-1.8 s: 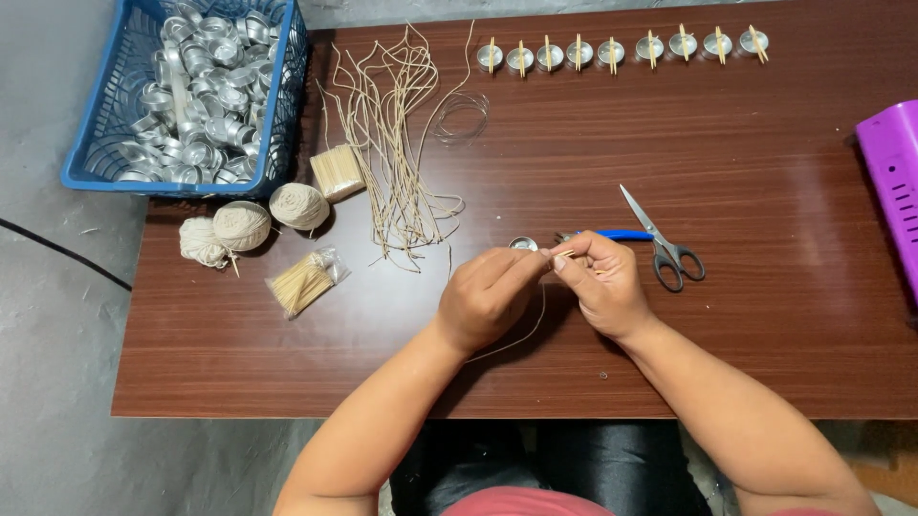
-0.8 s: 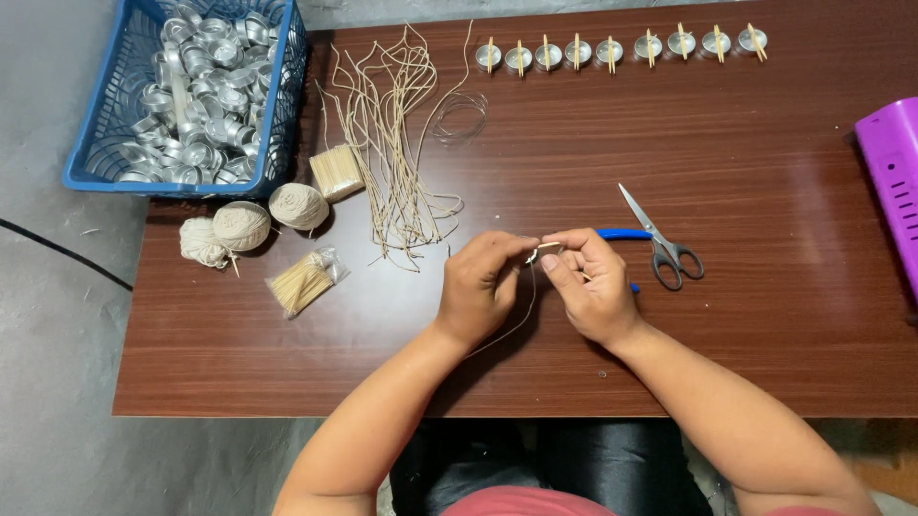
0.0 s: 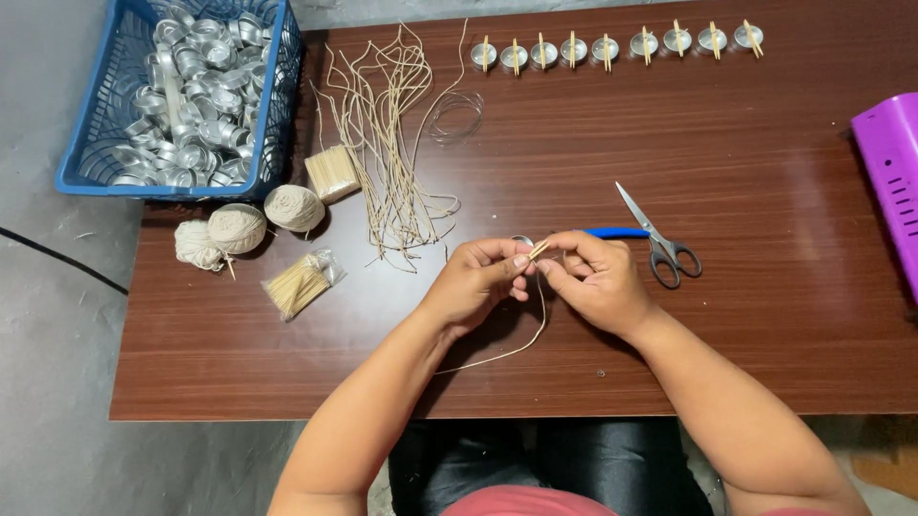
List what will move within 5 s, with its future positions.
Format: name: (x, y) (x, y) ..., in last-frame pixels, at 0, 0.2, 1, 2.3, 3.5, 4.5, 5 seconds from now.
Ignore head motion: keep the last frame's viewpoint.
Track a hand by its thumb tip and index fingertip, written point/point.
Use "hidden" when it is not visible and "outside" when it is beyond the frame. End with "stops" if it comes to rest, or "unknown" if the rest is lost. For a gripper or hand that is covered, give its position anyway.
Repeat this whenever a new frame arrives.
cream wick string: (531, 343) (535, 346) (534, 347) (538, 357) (534, 347) (531, 378) (521, 343)
small wooden stick: (536, 249) (536, 250) (531, 261) (534, 271) (531, 251) (544, 291) (533, 253)
small wooden stick: (539, 252) (539, 253) (533, 264) hidden (535, 254) (549, 294) (537, 253)
left hand: (527, 257)/(535, 254) (528, 260)/(536, 257) (530, 261)/(535, 257) (533, 274)/(537, 269) (526, 253)/(530, 257) (532, 291)/(533, 297) (520, 258)/(525, 255)
right hand: (543, 263)/(541, 250) (541, 264)/(543, 254) (540, 259)/(538, 254) (536, 271)/(536, 267) (543, 262)/(543, 262) (539, 279)/(538, 278) (537, 264)/(537, 264)

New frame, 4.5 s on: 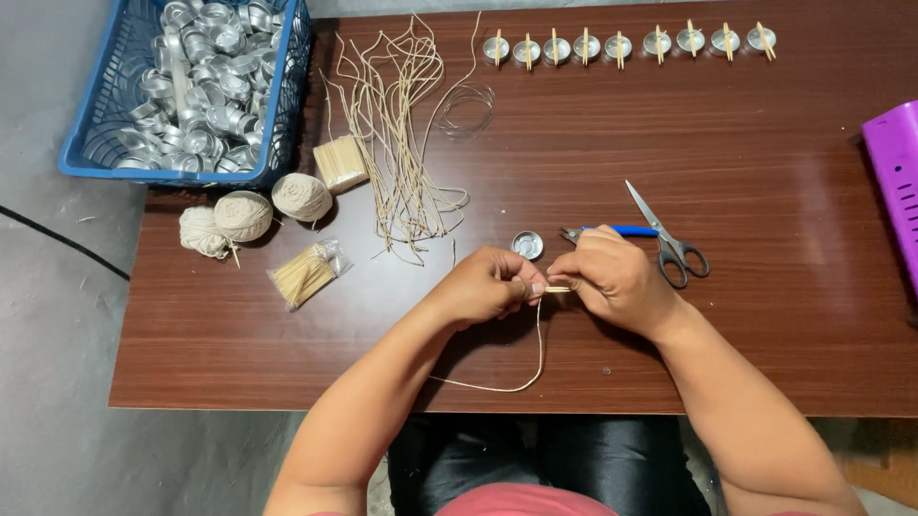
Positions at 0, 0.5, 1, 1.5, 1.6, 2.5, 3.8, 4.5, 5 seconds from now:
cream wick string: (538, 374) (529, 339) (530, 338) (530, 338) (530, 338) (532, 341) (541, 348) (545, 343) (547, 345)
small wooden stick: (554, 288) (543, 249) (545, 248) (547, 249) (549, 251) (555, 257) (554, 264) (558, 257) (554, 251)
small wooden stick: (558, 291) (547, 249) (549, 249) (550, 251) (553, 252) (559, 258) (560, 264) (563, 257) (558, 251)
left hand: (540, 288)/(541, 293) (529, 254)/(534, 252) (536, 252)/(544, 237) (539, 253)/(546, 241) (540, 254)/(547, 244) (544, 257)/(549, 254) (542, 263)/(542, 256) (546, 262)/(550, 262) (544, 260)/(556, 255)
right hand: (550, 275)/(549, 274) (548, 260)/(548, 260) (558, 258)/(558, 257) (552, 258)/(551, 260) (549, 262)/(547, 262) (555, 268)/(553, 256) (555, 269)/(554, 260) (554, 265)/(555, 258) (556, 253)/(555, 246)

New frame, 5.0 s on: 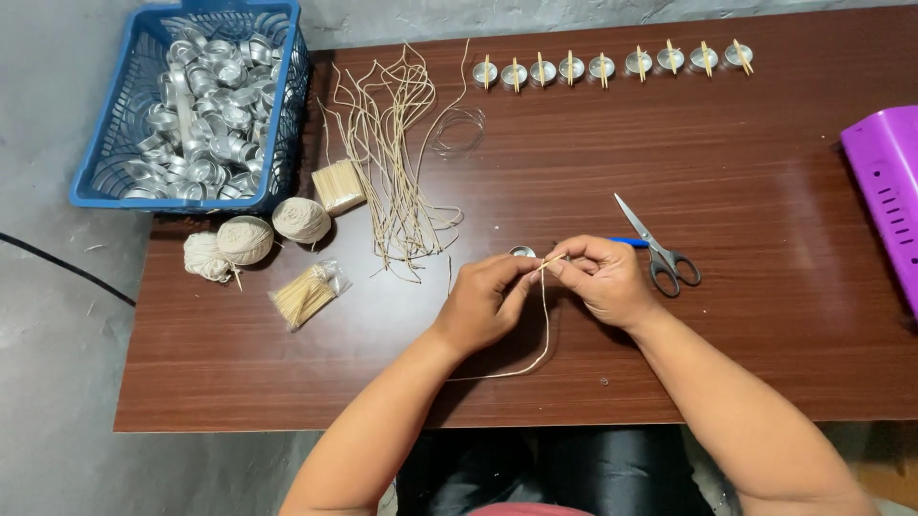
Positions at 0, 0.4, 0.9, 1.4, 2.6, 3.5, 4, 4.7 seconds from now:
cream wick string: (544, 355) (543, 364) (546, 360) (543, 357) (539, 368) (545, 361) (530, 375) (531, 338)
small wooden stick: (546, 264) (548, 257) (545, 259) (540, 252) (554, 279) (551, 276) (548, 290) (537, 247)
small wooden stick: (551, 264) (552, 254) (548, 256) (544, 249) (558, 282) (555, 278) (553, 292) (541, 248)
left hand: (537, 273)/(548, 268) (536, 268)/(547, 270) (541, 270)/(548, 266) (531, 262)/(540, 264) (528, 285)/(533, 282) (533, 280)/(541, 285) (523, 296)/(528, 294) (520, 259)/(532, 259)
right hand: (549, 265)/(548, 259) (548, 260)/(555, 238) (549, 261)/(553, 246) (545, 260)/(542, 257) (562, 266)/(562, 271) (550, 266)/(546, 273) (552, 274)/(551, 276) (551, 256)/(553, 244)

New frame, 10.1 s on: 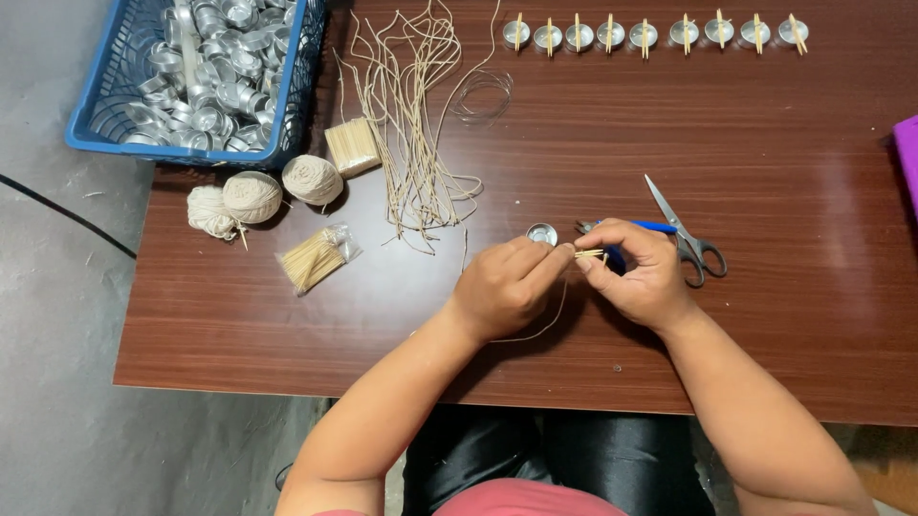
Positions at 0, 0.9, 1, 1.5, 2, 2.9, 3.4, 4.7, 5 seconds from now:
cream wick string: (548, 327) (546, 345) (546, 345) (545, 346) (544, 353) (543, 329) stops
small wooden stick: (585, 252) (588, 282) (589, 278) (586, 280) (585, 286) (572, 247) stops
small wooden stick: (590, 255) (592, 288) (595, 283) (591, 284) (590, 291) (576, 250) (584, 253) (579, 250) (578, 248)
left hand: (558, 259)/(569, 250) (560, 268)/(573, 268) (561, 269)/(573, 268) (557, 268)/(568, 269) (555, 272)/(567, 278) (540, 252)/(556, 247) (548, 257)/(560, 250) (558, 252)/(566, 248) (556, 254)/(564, 249)
right hand: (577, 256)/(578, 245) (581, 281)/(578, 278) (573, 289)/(576, 289) (577, 275)/(572, 274) (579, 288)/(581, 289) (598, 269)/(577, 236) (574, 253)/(577, 251) (569, 250)/(573, 243) (569, 249)/(574, 243)

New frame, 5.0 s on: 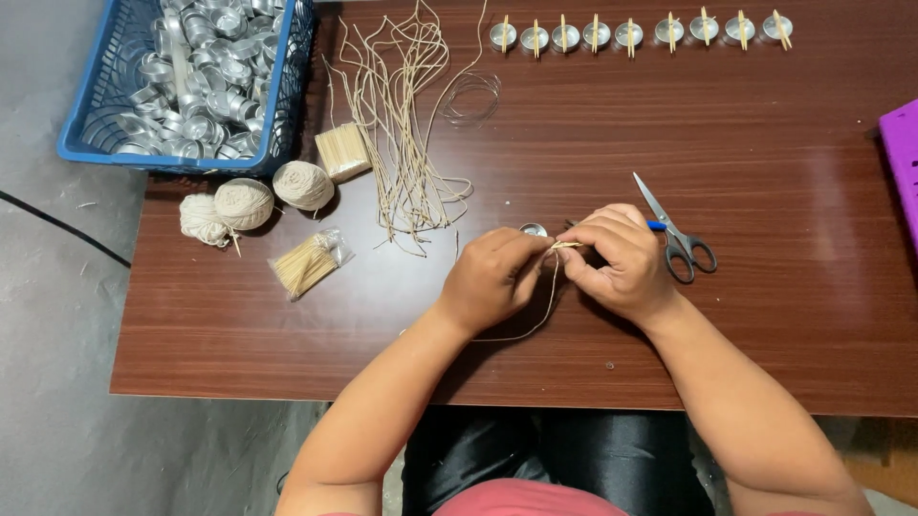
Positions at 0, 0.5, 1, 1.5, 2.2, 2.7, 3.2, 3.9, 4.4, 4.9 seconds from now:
cream wick string: (535, 328) (536, 321) (533, 317) (527, 313) (530, 323) (530, 321) (529, 317) (528, 310) (528, 306) (525, 302)
small wooden stick: (562, 245) (555, 229) (555, 229) (556, 234) (554, 247) (550, 247) (550, 243) (539, 228) (534, 221) (530, 217)
small wooden stick: (567, 247) (559, 232) (560, 230) (561, 236) (560, 244) (554, 246) (561, 234) (556, 219) stops
blue-handled cutting pliers: (654, 225) (654, 225) (654, 225) (654, 225) (654, 225) (654, 225) (654, 225) (654, 225) (618, 241) (646, 248)
left hand: (545, 252)/(553, 247) (535, 242)/(541, 240) (537, 240)/(544, 239) (545, 241)/(552, 234) (550, 260)/(550, 250) (546, 252)/(544, 253) (544, 251)/(544, 248) (532, 239)/(533, 238) (526, 233)/(527, 232) (523, 228)/(524, 225)
right hand: (557, 247)/(562, 242) (559, 236)/(551, 234) (559, 237)/(550, 246) (555, 235)/(550, 236) (558, 238)/(554, 234) (557, 236)/(553, 234) (560, 236)/(556, 237) (621, 193)/(617, 179) (602, 269)/(605, 223) (640, 239)/(581, 229)

